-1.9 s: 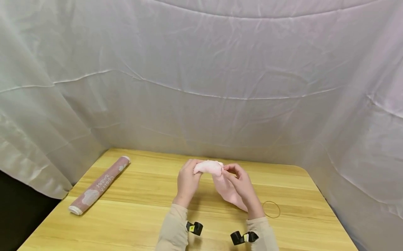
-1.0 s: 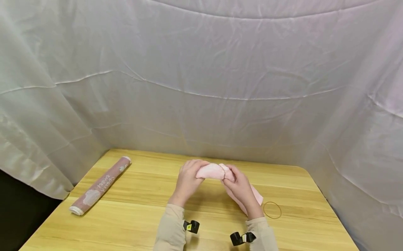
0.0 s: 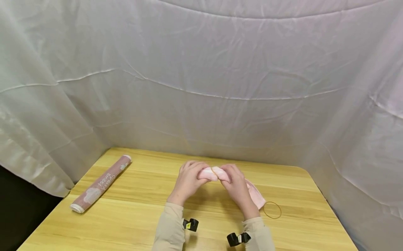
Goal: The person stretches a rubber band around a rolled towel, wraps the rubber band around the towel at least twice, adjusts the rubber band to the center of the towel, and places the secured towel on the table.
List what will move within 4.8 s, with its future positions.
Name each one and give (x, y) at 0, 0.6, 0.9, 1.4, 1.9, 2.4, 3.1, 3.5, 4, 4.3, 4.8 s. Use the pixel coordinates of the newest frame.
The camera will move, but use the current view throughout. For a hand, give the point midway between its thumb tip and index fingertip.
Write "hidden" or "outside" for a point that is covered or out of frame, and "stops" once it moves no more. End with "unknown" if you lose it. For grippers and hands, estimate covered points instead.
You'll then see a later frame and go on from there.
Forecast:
light pink towel: (220, 174) (218, 178) (219, 180) (218, 181) (217, 184) (216, 177) (213, 173) (214, 173) (216, 173) stops
thin brown rubber band: (215, 174) (215, 176) (216, 176) (217, 177) (218, 182) (219, 176) (217, 173) (219, 173) (221, 175) (223, 174) (221, 177)
left hand: (211, 173) (210, 174) (211, 173) (211, 172) (206, 170) (205, 168) (203, 167) (202, 167) (204, 168) (205, 168) (213, 174)
right hand: (221, 173) (218, 174) (219, 173) (219, 176) (223, 183) (219, 176) (215, 182) (219, 178) (216, 172) (218, 175) (220, 176)

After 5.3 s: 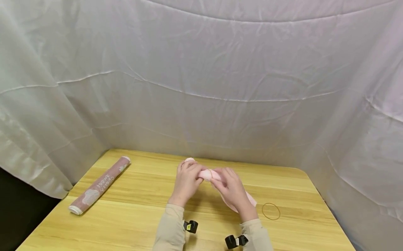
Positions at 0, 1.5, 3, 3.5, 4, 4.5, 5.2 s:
light pink towel: (215, 176) (210, 185) (215, 174) (213, 178) (209, 179) (211, 183) (213, 184)
thin brown rubber band: (211, 174) (207, 178) (217, 176) (218, 179) (213, 180) (210, 178) (213, 180)

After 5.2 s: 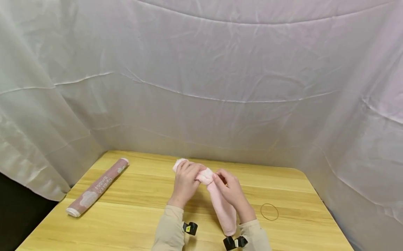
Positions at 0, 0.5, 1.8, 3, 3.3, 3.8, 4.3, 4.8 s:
light pink towel: (212, 185) (212, 179) (211, 180) (212, 175) (212, 174) (214, 178) (214, 180) (210, 176)
left hand: (205, 172) (204, 172) (207, 179) (201, 170) (202, 171) (204, 176) (203, 180) (192, 174)
right hand: (215, 178) (212, 177) (214, 183) (218, 181) (226, 181) (231, 177) stops

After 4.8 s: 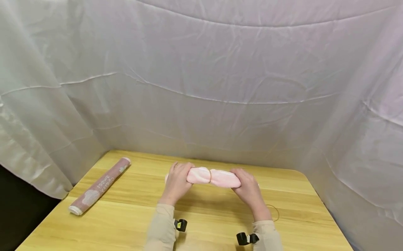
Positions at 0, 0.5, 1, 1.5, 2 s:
light pink towel: (212, 176) (207, 178) (206, 178) (205, 169) (206, 161)
thin brown rubber band: (210, 176) (205, 178) (205, 177) (204, 169) (205, 161)
left hand: (194, 174) (189, 172) (185, 168) (183, 160) (183, 156)
right hand: (232, 179) (237, 181) (243, 182) (241, 171) (239, 161)

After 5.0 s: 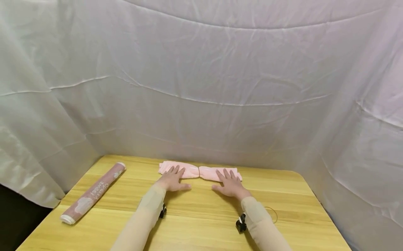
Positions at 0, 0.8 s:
left hand: (188, 177) (181, 172)

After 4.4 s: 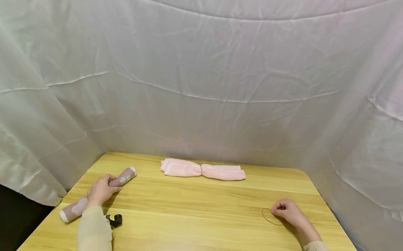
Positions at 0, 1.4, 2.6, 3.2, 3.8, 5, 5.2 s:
rolled mauve patterned towel: (100, 194) (119, 181) (151, 179) (166, 182) (174, 184) (194, 184) (195, 184)
thin brown rubber band: (272, 216) (274, 214) (287, 204) (287, 200) (282, 200) (262, 190) (253, 187)
left hand: (120, 183) (133, 168) (167, 172) (181, 177) (190, 180) (207, 178) (207, 178)
right hand: (273, 212) (276, 205) (291, 195) (287, 197) (283, 195) (261, 182) (254, 180)

